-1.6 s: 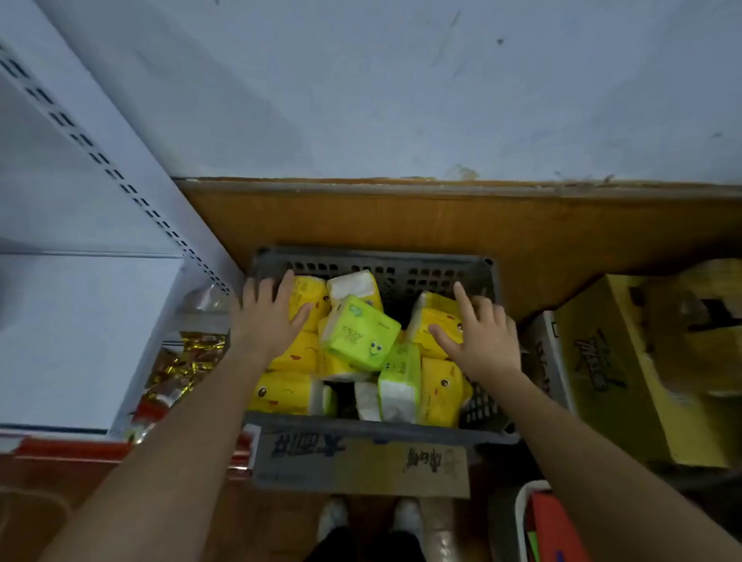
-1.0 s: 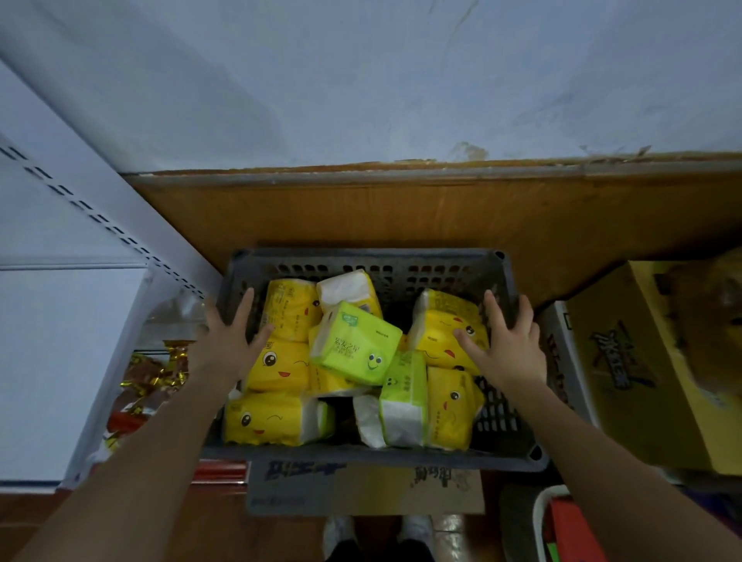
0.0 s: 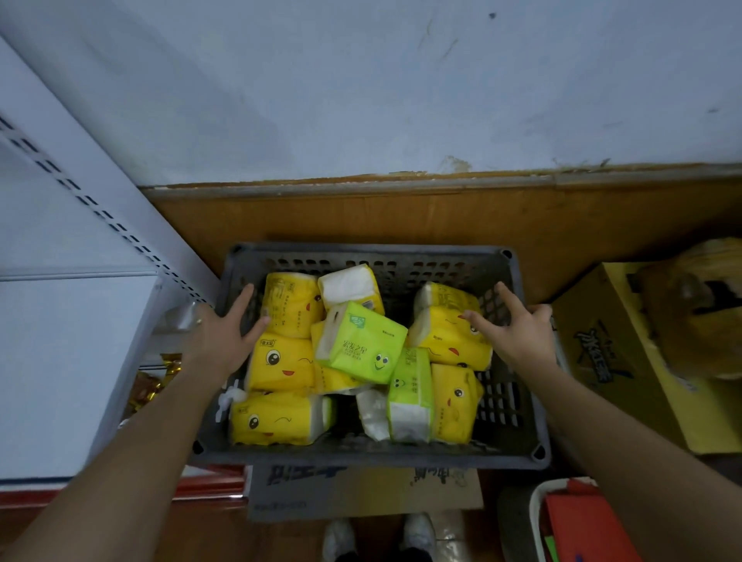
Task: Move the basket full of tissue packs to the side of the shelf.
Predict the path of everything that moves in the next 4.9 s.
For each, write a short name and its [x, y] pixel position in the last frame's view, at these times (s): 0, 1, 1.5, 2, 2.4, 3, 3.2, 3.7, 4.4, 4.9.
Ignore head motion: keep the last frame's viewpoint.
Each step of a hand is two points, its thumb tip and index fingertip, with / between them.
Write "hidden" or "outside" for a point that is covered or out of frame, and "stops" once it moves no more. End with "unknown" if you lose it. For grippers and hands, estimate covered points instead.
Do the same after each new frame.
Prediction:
gray plastic basket: [373, 353] [369, 421] outside hidden hidden hidden hidden hidden hidden hidden
left hand: [267, 315]/[246, 281] [143, 233]/[129, 160] outside unknown
right hand: [465, 309]/[501, 282] [630, 316]/[741, 267] unknown

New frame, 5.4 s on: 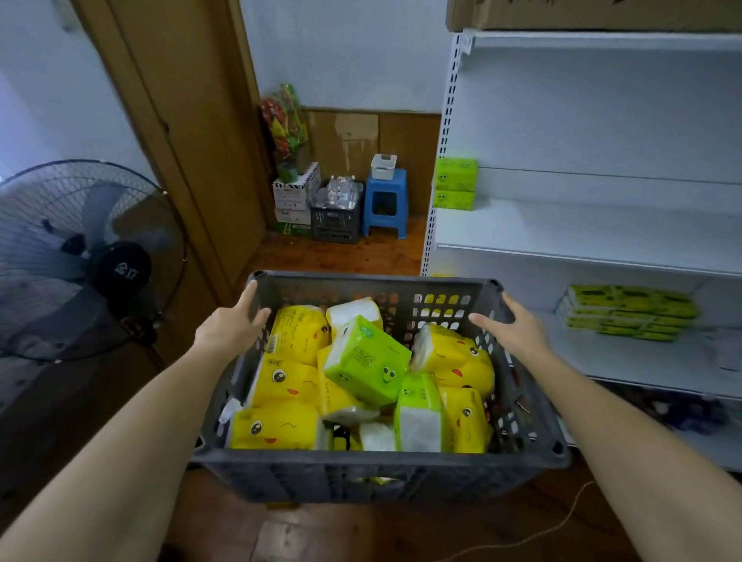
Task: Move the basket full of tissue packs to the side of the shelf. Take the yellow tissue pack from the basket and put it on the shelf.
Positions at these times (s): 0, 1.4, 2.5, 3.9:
gray plastic basket: [380, 380] [387, 490] [377, 530] [346, 468]
left hand: [268, 308]/[251, 278] [279, 480]/[253, 453] [303, 529]/[285, 512] [291, 469]/[273, 458]
right hand: [470, 314]/[504, 293] [446, 420]/[458, 387] [408, 468]/[417, 438] [373, 427]/[384, 402]

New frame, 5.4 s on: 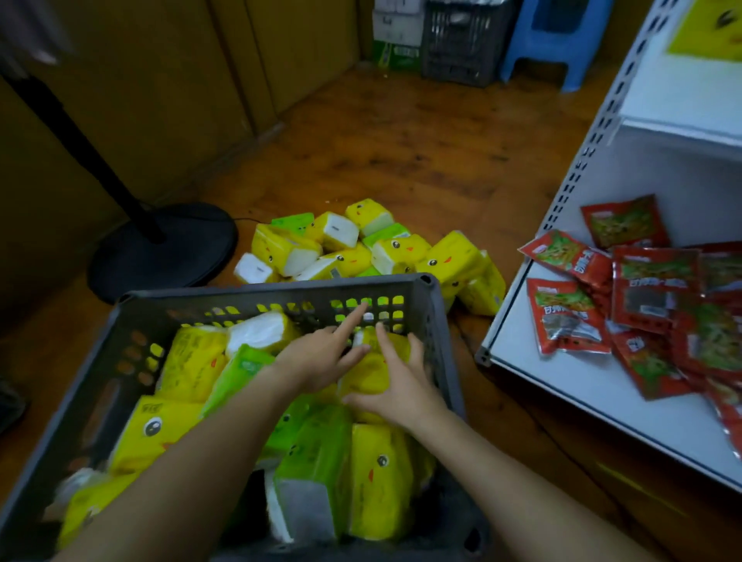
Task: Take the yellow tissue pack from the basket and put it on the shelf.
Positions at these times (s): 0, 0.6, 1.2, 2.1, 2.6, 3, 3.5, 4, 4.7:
yellow tissue pack: [371, 380] [369, 383] [363, 378] [327, 317] [366, 261] [335, 293] [411, 166] outside [736, 45]
left hand: [369, 341]/[367, 294] [366, 372]/[368, 344] [323, 339]/[330, 321] [301, 280]/[304, 273] [338, 276]/[346, 273] [326, 248]/[280, 217] [366, 122]/[382, 129] outside [711, 95]/[637, 81]
right hand: [342, 394]/[379, 316] [357, 415]/[377, 332] [351, 363]/[405, 316] [356, 302]/[376, 247] [326, 279]/[398, 230] [332, 302]/[346, 231] [419, 184]/[469, 101] outside outside

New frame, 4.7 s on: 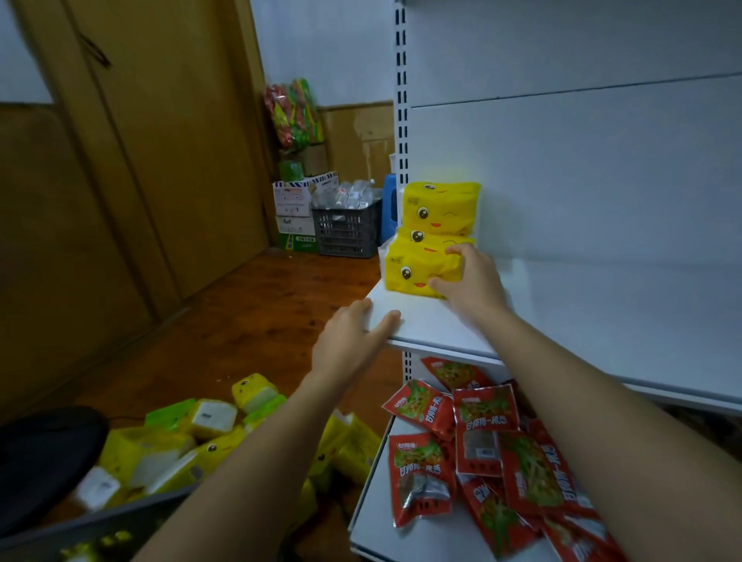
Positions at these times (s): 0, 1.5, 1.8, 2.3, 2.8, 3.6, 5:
yellow tissue pack: outside outside outside outside outside [103, 536] [152, 490]
left hand: [396, 307]/[367, 295] [118, 559]/outside [192, 561]/[197, 553] outside/[206, 547] [138, 543]/[163, 515] [114, 480]/[130, 440] [181, 427]/[186, 398]
right hand: [428, 275]/[447, 246] outside/[187, 508] outside/[224, 544] outside/[229, 546] outside/[209, 526] [152, 506]/[210, 437] [156, 482]/[250, 395]

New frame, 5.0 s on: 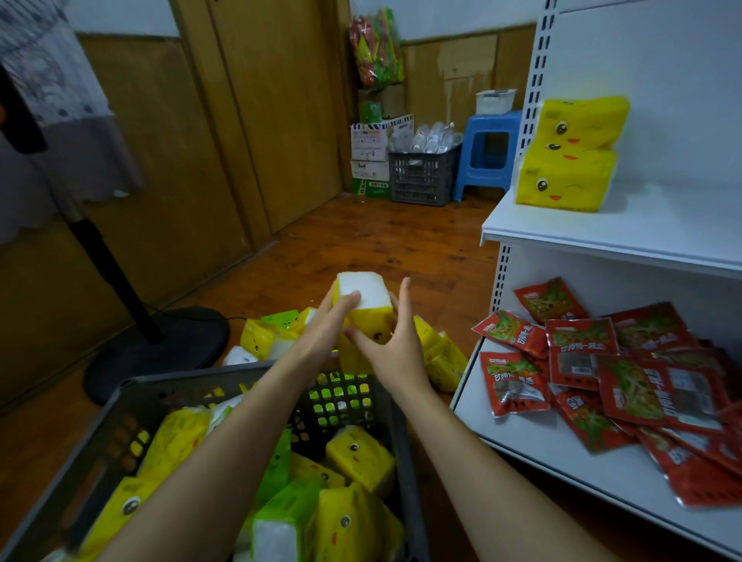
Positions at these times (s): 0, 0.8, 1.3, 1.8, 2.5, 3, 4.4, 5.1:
yellow tissue pack: [363, 315] [381, 317] [406, 236] [561, 153] [568, 147] stops
left hand: [358, 289]/[348, 275] [352, 286]/[357, 291] [368, 217]/[366, 199] [559, 124]/[528, 79] [553, 199]/[508, 158] [559, 213]/[513, 198] [403, 266]/[389, 267] [288, 378]/[289, 383]
right hand: [344, 324]/[405, 274] [363, 326]/[419, 291] [398, 251]/[452, 193] [561, 152]/[609, 109] [571, 137]/[618, 110] [566, 145]/[636, 101] [433, 228]/[494, 150] [298, 478]/[305, 397]

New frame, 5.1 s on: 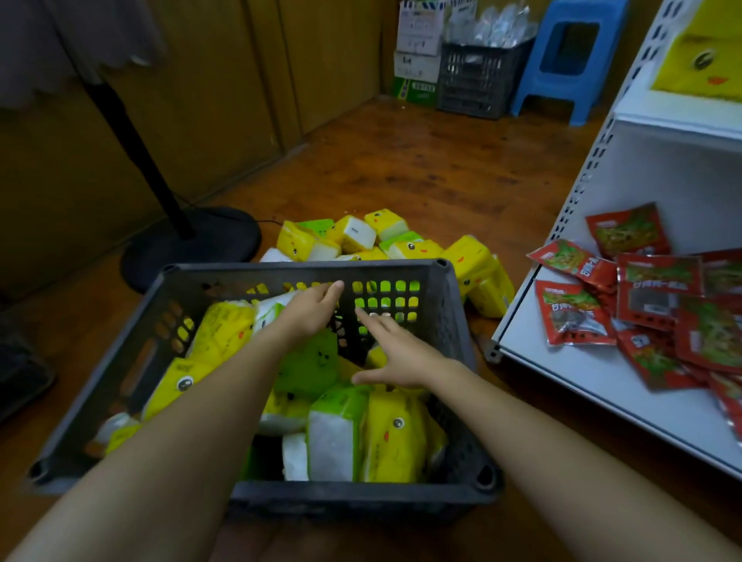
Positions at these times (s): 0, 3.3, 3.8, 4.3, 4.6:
yellow tissue pack: [380, 362] [391, 336] [379, 253] [513, 87] outside
right hand: [349, 379]/[356, 303] [363, 339]/[433, 295] [356, 257]/[444, 185] [502, 84]/outside outside

